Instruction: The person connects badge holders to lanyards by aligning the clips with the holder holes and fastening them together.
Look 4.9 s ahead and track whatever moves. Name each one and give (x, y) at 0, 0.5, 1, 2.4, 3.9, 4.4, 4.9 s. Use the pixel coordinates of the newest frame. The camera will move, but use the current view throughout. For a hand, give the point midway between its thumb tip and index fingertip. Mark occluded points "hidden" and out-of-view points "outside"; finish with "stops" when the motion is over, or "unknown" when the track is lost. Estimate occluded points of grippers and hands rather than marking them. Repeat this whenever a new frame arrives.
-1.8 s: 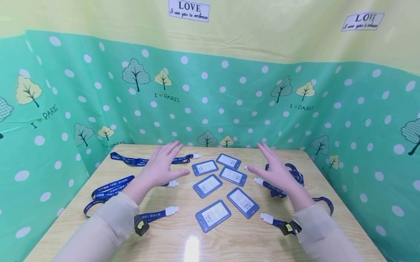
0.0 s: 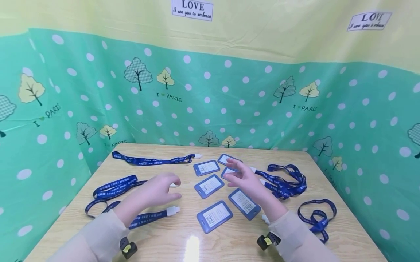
blue lanyard with white clip: (139, 220) (139, 220) (139, 220) (111, 207) stops
left hand: (178, 193) (176, 202) (171, 212) (168, 218) (166, 216) stops
right hand: (223, 168) (215, 175) (208, 183) (195, 199) (197, 193) (205, 183) (212, 180)

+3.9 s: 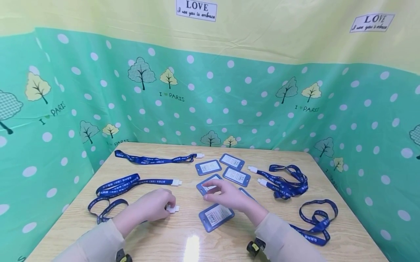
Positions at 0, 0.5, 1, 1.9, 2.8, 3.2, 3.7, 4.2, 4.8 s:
right hand: (200, 192) (207, 182) (215, 179) (220, 189) (217, 207) (216, 217) (215, 221) (215, 222) (212, 221)

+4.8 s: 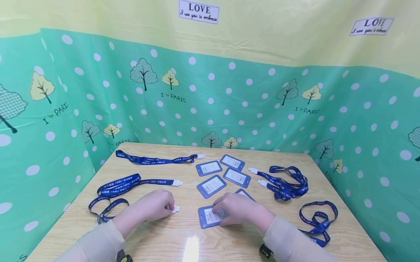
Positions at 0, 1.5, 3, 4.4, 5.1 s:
blue lanyard with white clip: (115, 204) (115, 204) (119, 211) (126, 210) (130, 209)
left hand: (170, 215) (170, 216) (176, 216) (181, 218) (184, 219)

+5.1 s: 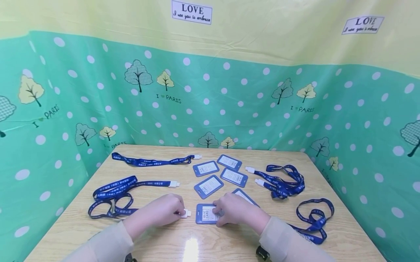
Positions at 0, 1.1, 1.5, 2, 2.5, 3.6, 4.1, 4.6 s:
blue lanyard with white clip: (126, 211) (131, 211) (133, 211) (137, 209) (132, 210) (136, 210) stops
left hand: (181, 220) (184, 220) (186, 220) (189, 220) (184, 220) (188, 219) stops

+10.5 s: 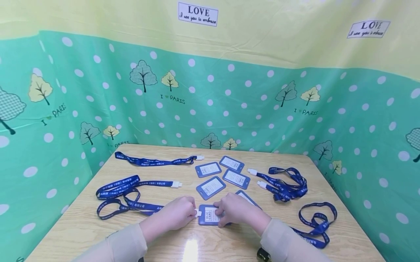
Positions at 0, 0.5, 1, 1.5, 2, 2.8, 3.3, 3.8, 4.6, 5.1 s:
blue lanyard with white clip: (143, 207) (143, 208) (143, 208) (143, 208) (142, 210) (154, 214) stops
left hand: (193, 218) (193, 219) (193, 219) (193, 220) (193, 222) (202, 194) (200, 169) (195, 163) (189, 161) (186, 163)
right hand: (212, 223) (212, 224) (210, 222) (210, 222) (212, 224) (222, 189) (229, 166) (226, 160) (217, 161) (212, 163)

